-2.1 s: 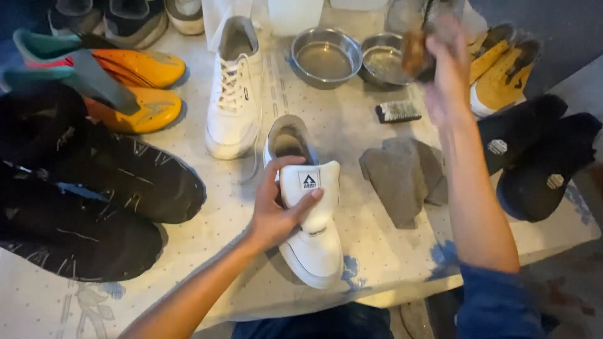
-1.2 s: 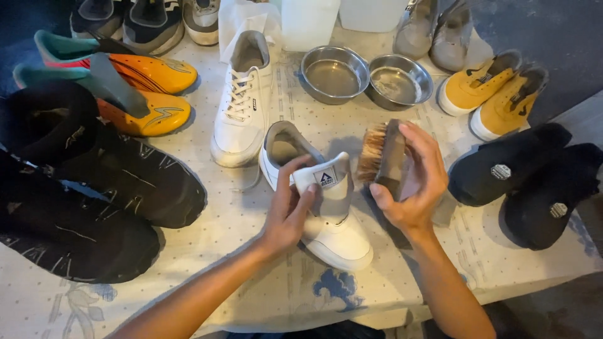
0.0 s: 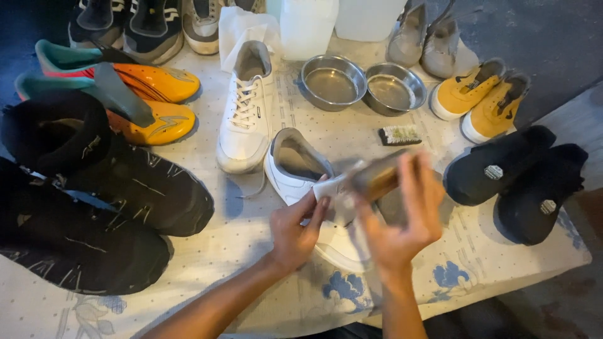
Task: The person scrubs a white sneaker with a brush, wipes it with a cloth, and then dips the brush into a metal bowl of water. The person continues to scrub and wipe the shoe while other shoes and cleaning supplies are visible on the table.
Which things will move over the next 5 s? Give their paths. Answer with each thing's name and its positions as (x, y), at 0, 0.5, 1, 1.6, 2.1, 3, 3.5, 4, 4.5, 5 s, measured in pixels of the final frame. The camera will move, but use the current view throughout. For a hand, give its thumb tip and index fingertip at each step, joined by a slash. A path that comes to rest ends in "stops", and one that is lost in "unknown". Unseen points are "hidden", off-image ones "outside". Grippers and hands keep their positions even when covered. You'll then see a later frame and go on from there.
white sneaker without laces: (318, 201) (317, 199) (310, 193) (309, 192) (319, 202) (321, 200) stops
wooden scrub brush with brown bristles: (377, 177) (368, 180) (348, 185) (345, 187) (370, 165) (359, 171) (373, 167) (396, 150) (366, 175) (397, 151)
left hand: (325, 202)/(322, 178) (326, 203)/(323, 182) (329, 210)/(325, 185) (322, 217)/(328, 224) (329, 210)/(328, 190) (326, 205)/(327, 198) (328, 204)/(329, 201) (328, 205)/(328, 189) (327, 205)/(323, 186) (327, 203)/(323, 185)
right hand: (351, 190)/(408, 159) (345, 190)/(403, 156) (322, 208)/(373, 164) (317, 217)/(360, 162) (332, 183)/(377, 137) (337, 197)/(372, 148) (355, 198)/(383, 145) (368, 166)/(413, 130) (343, 205)/(372, 154) (374, 165)/(415, 130)

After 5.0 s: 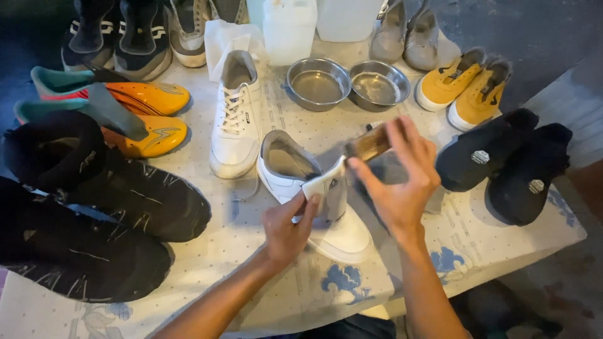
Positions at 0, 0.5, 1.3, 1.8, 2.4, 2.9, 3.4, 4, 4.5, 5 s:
white sneaker without laces: (314, 198) (315, 198) (316, 199) (316, 198) (313, 191) (318, 197) (308, 181) (303, 181) (315, 197) (316, 196)
wooden scrub brush with brown bristles: (373, 143) (351, 160) (366, 142) (360, 160) (339, 188) (365, 176) (321, 200) (323, 200) (359, 180) (341, 198)
left hand: (316, 199)/(311, 182) (312, 199)/(309, 183) (312, 197)/(307, 184) (314, 202)/(311, 188) (306, 201)/(323, 198) (285, 206)/(314, 174) (284, 213)/(315, 173) (277, 214)/(318, 178) (281, 212)/(313, 176) (281, 205)/(318, 179)
right hand: (354, 158)/(388, 122) (340, 181)/(356, 134) (349, 158)/(368, 122) (345, 182)/(362, 141) (320, 221)/(351, 172) (343, 189)/(382, 158) (297, 221)/(335, 186) (297, 222)/(333, 185) (342, 194)/(378, 161) (320, 216)/(353, 180)

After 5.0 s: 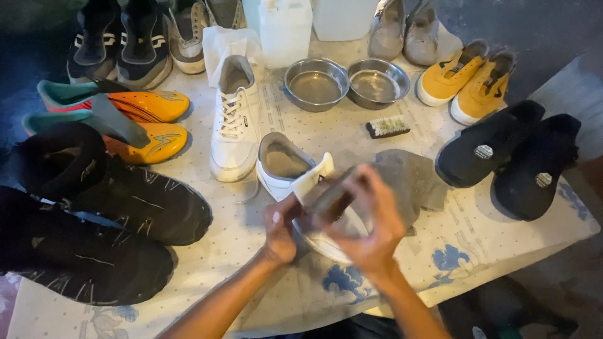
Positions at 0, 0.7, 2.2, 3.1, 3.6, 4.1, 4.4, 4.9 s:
wooden scrub brush with brown bristles: (334, 199) (357, 158) (350, 162) (349, 166) (329, 189) (341, 198) (338, 201) (348, 185)
left hand: (275, 208)/(313, 181) (277, 189)/(313, 163) (259, 183)/(297, 186) (276, 166)/(316, 164) (280, 177)/(308, 180) (281, 166)/(320, 166) (275, 180)/(312, 178) (282, 183)/(318, 178)
right hand: (313, 218)/(344, 181) (343, 182)/(359, 144) (336, 187)/(352, 143) (332, 191)/(347, 154) (318, 215)/(333, 167) (322, 219)/(338, 182) (317, 222)/(335, 187) (314, 205)/(351, 173)

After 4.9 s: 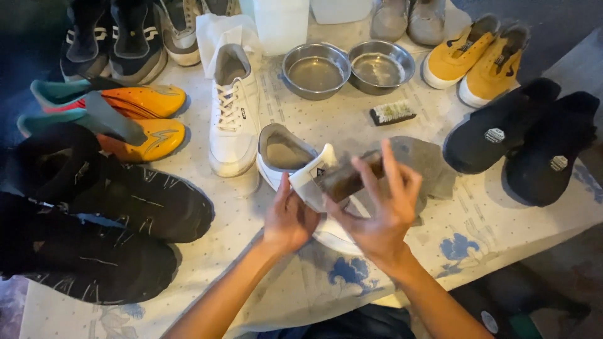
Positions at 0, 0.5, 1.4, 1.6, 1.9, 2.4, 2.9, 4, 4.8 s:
wooden scrub brush with brown bristles: (351, 178) (330, 207) (338, 204) (345, 197) (355, 188) (357, 175) (358, 153) (369, 185) (370, 193)
left hand: (284, 176)/(321, 169) (285, 172)/(318, 162) (298, 184)/(322, 174) (291, 177)/(322, 172) (287, 160)/(323, 159) (283, 165)/(312, 162) (283, 168)/(313, 163) (276, 168)/(319, 167) (272, 176)/(319, 168)
right hand: (316, 199)/(354, 165) (314, 221)/(343, 184) (317, 224)/(341, 186) (328, 218)/(350, 178) (343, 209)/(360, 169) (343, 187)/(368, 153) (346, 175)/(361, 139) (354, 206)/(376, 175) (349, 216)/(378, 174)

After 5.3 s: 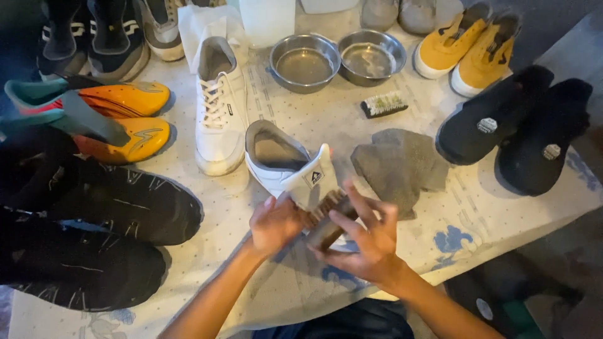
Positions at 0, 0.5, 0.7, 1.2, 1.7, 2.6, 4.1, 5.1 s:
wooden scrub brush with brown bristles: (330, 221) (336, 195) (333, 201) (329, 201) (339, 208) (339, 182) (355, 199) (344, 217)
left hand: (270, 198)/(310, 187) (299, 212)/(301, 202) (273, 197)/(309, 176) (255, 184)/(313, 172) (255, 180)/(315, 165) (243, 176)/(308, 162) (309, 231)/(315, 192) (318, 194)/(307, 212)
right hand: (312, 244)/(341, 205) (312, 222)/(346, 181) (300, 230)/(339, 188) (301, 228)/(334, 189) (313, 230)/(337, 190) (323, 214)/(340, 170) (337, 225)/(355, 196) (322, 234)/(347, 206)

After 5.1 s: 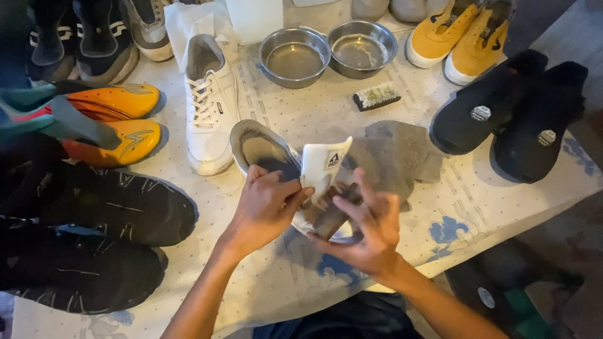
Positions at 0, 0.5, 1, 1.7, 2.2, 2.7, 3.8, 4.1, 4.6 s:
wooden scrub brush with brown bristles: (334, 212) (334, 201) (341, 197) (340, 196) (314, 215) (329, 186) (327, 141) (338, 131) (385, 167)
left hand: (309, 190)/(299, 208) (305, 185)/(293, 212) (307, 183)/(296, 211) (306, 182)/(297, 214) (301, 188)/(293, 210) (297, 198)/(286, 212) (328, 232)/(310, 202) (326, 231)/(313, 194) (354, 227)/(315, 205)
right hand: (313, 230)/(337, 200) (312, 217)/(342, 184) (319, 215)/(345, 183) (313, 212)/(340, 185) (291, 232)/(318, 195) (313, 210)/(327, 173) (303, 170)/(312, 115) (321, 165)/(334, 120) (360, 196)/(391, 154)

